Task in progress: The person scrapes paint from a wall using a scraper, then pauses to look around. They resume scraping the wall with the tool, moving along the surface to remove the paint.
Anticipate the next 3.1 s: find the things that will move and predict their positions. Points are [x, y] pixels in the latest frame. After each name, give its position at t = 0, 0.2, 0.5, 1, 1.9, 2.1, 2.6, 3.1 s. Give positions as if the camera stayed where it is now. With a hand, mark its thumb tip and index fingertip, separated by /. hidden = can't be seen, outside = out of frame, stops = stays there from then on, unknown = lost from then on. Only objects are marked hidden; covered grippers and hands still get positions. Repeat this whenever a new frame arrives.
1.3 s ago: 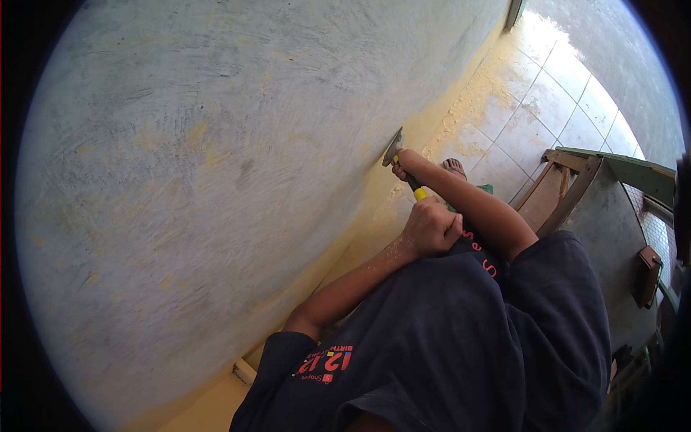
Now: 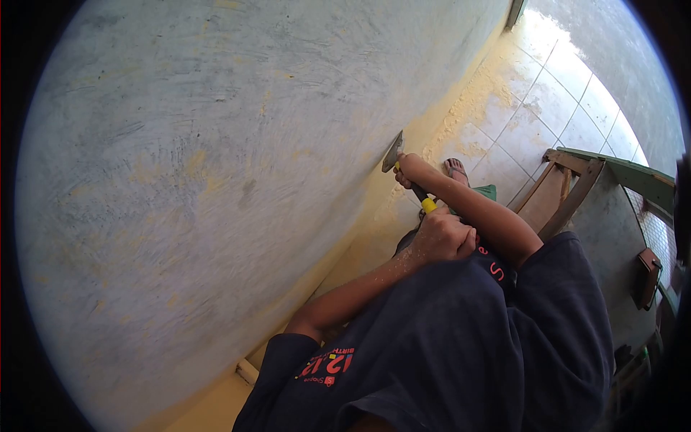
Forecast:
paint scraper with yellow and black handle: [411, 184] [413, 178] [413, 178] [411, 181] [417, 183] [414, 207] [352, 273] [300, 324]
left hand: [474, 233]/[461, 238] [471, 223]/[459, 230] [470, 226]/[458, 233] [471, 229]/[459, 235] [460, 238]/[446, 242] [439, 261]/[428, 266] [354, 318]/[355, 327] [323, 327]/[326, 330]
right hand: [395, 150]/[395, 171] [398, 147]/[396, 166] [398, 147]/[396, 165] [397, 145]/[394, 167] [408, 153]/[400, 172] [420, 180]/[414, 197] [412, 266]/[411, 263] [392, 286]/[395, 281]

